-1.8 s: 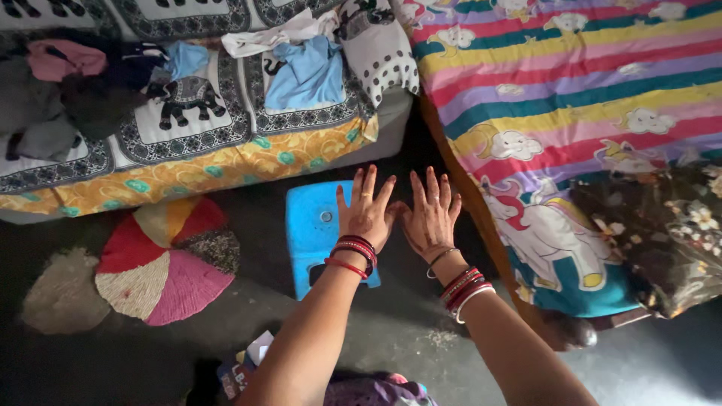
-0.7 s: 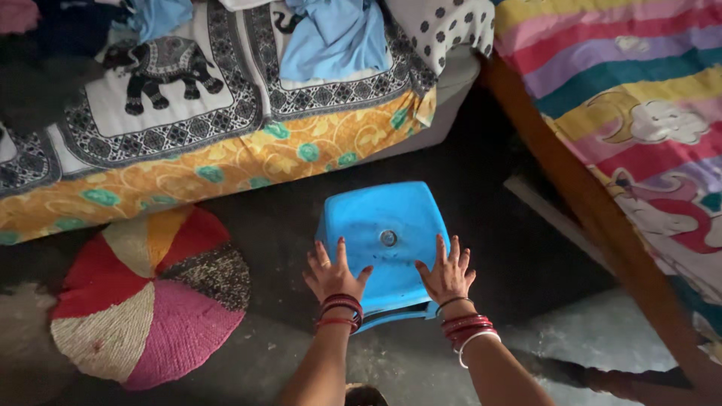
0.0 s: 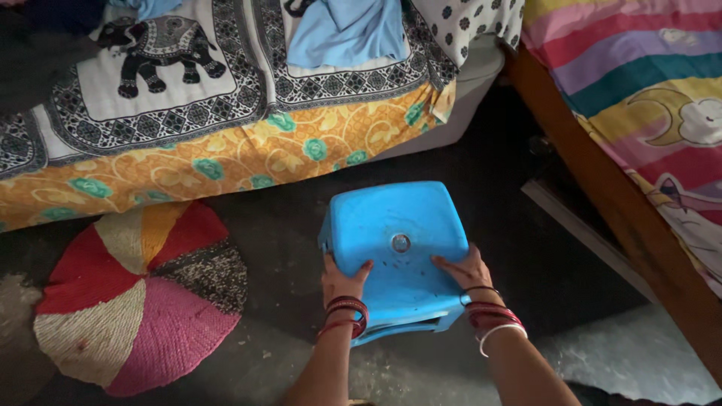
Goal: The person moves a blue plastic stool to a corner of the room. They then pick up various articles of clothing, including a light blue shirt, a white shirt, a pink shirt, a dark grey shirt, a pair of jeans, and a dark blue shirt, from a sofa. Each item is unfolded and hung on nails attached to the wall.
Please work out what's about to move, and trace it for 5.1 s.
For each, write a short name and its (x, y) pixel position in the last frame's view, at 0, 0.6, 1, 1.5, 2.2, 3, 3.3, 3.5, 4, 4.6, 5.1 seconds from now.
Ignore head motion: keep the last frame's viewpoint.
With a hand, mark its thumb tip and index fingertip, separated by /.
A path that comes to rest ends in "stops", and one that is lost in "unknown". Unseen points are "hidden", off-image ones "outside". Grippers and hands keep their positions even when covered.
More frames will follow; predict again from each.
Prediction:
left hand: (372, 265)/(326, 250) (369, 260)/(320, 242) (356, 248)/(297, 221) (255, 221)/(164, 176) outside unknown
right hand: (434, 261)/(462, 248) (445, 256)/(455, 258) (462, 252)/(473, 257) (475, 199)/(480, 225) (264, 137)/(352, 176) outside unknown

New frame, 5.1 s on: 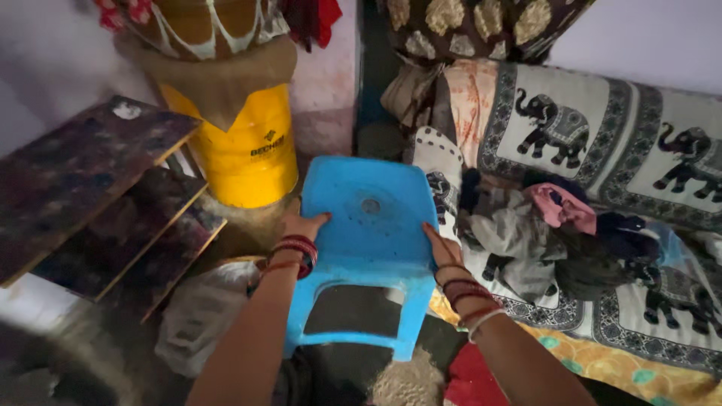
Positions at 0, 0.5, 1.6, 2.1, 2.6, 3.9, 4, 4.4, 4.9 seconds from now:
blue plastic stool: (368, 228) (348, 236) (309, 183) (321, 190) (327, 183) (320, 186) stops
left hand: (327, 216)/(305, 196) (332, 181)/(302, 177) (267, 168)/(265, 181) (286, 174)/(280, 182) (300, 174)/(291, 179) (330, 179)/(326, 163) (330, 176)/(329, 159) (362, 161)/(362, 137) (432, 193)/(436, 166)
right hand: (425, 223)/(426, 237) (372, 201)/(369, 205) (343, 157)/(348, 167) (345, 178)/(354, 189) (339, 177)/(354, 178) (339, 183)/(346, 164) (340, 178)/(348, 159) (367, 163)/(378, 142) (435, 195)/(453, 175)

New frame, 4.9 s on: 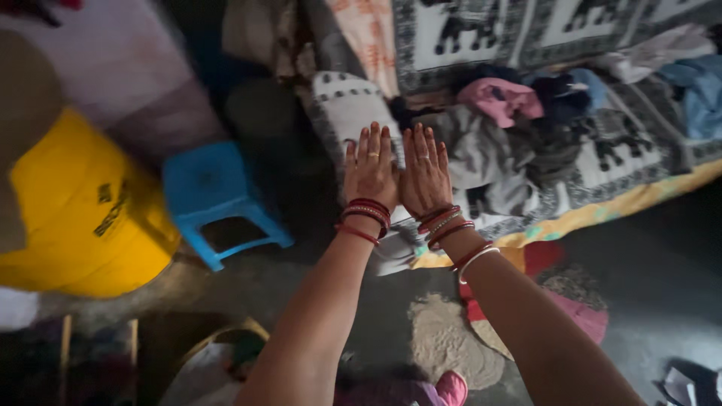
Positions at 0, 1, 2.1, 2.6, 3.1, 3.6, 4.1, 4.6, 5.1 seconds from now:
light blue shirt: (694, 90) (694, 90) (694, 90) (694, 90) (694, 90) (694, 90) (694, 90) (699, 126) outside
left hand: (394, 166)/(383, 127) (655, 164)/(675, 127) outside outside outside outside (700, 116)/(702, 103) (685, 122)/(695, 109) outside
right hand: (398, 167)/(411, 130) (656, 164)/(691, 126) outside outside outside outside (683, 138)/(688, 128) (646, 149)/(648, 146) outside

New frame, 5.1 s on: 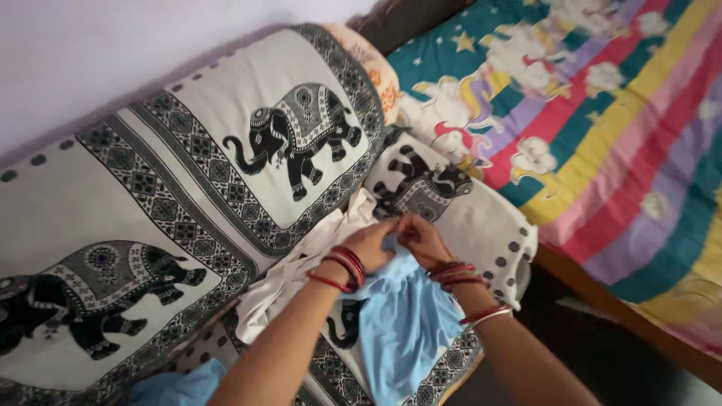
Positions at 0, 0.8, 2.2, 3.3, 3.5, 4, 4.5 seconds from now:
light blue shirt: (404, 314) (390, 385) (383, 369) (248, 357) (301, 269) (359, 13) outside
left hand: (392, 254)/(398, 216) (384, 348)/(391, 321) (378, 377)/(392, 348) (312, 180)/(294, 150) (311, 176)/(283, 142) outside outside
right hand: (400, 237)/(400, 232) (407, 330)/(407, 314) (399, 375)/(403, 366) (362, 173)/(361, 168) (353, 114)/(353, 95) outside outside

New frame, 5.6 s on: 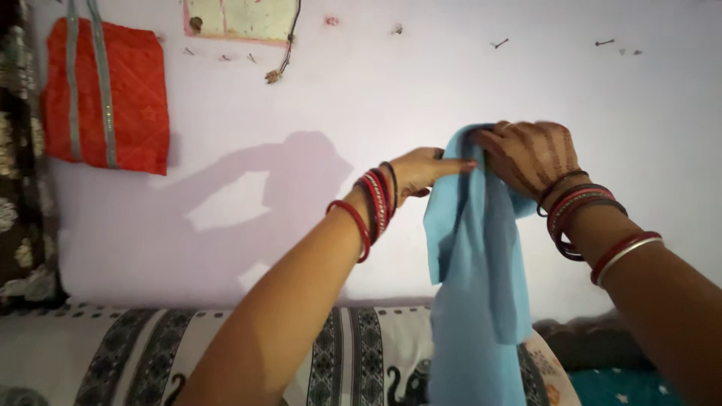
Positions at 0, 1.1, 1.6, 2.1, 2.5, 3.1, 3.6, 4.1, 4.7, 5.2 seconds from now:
light blue shirt: (479, 259) (384, 145) (390, 142) (389, 143) (384, 156) (365, 153) (362, 126) stops
left hand: (475, 168)/(454, 179) (346, 105)/(347, 92) (356, 124)/(363, 104) (359, 130)/(361, 109) (351, 127)/(344, 106) (331, 133)/(332, 125) (375, 167)/(371, 144) (369, 194)/(360, 166) (419, 391)/(413, 353) outside/(446, 390)
right hand: (491, 144)/(478, 138) (407, 78)/(400, 43) (405, 63)/(408, 56) (396, 58)/(399, 46) (402, 108)/(390, 75) (389, 140)/(387, 117) (375, 177)/(378, 158) (361, 206)/(364, 175) (418, 394)/(417, 362) outside/(448, 391)

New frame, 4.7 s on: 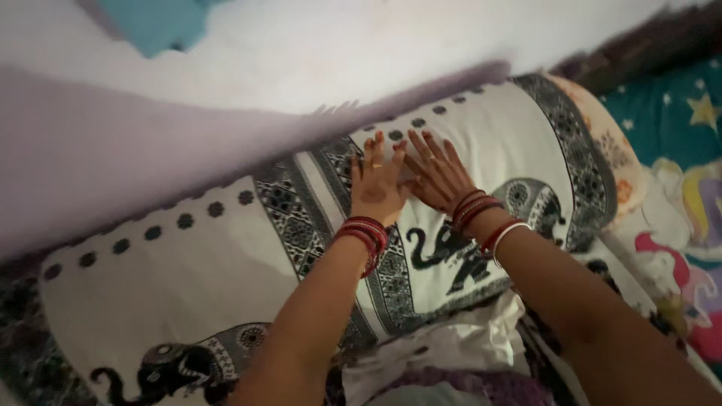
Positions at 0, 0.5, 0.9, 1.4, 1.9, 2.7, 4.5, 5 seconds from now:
white shirt: (446, 347) (446, 347) (446, 347) outside outside (657, 335) outside hidden
left hand: (410, 182)/(401, 140) (454, 209)/(442, 174) (492, 313)/(490, 281) (477, 343)/(464, 307) (426, 315)/(412, 308) unknown
right hand: (408, 182)/(404, 146) (446, 206)/(443, 173) (473, 320)/(471, 312) (477, 315)/(467, 307) (483, 288)/(474, 280) unknown

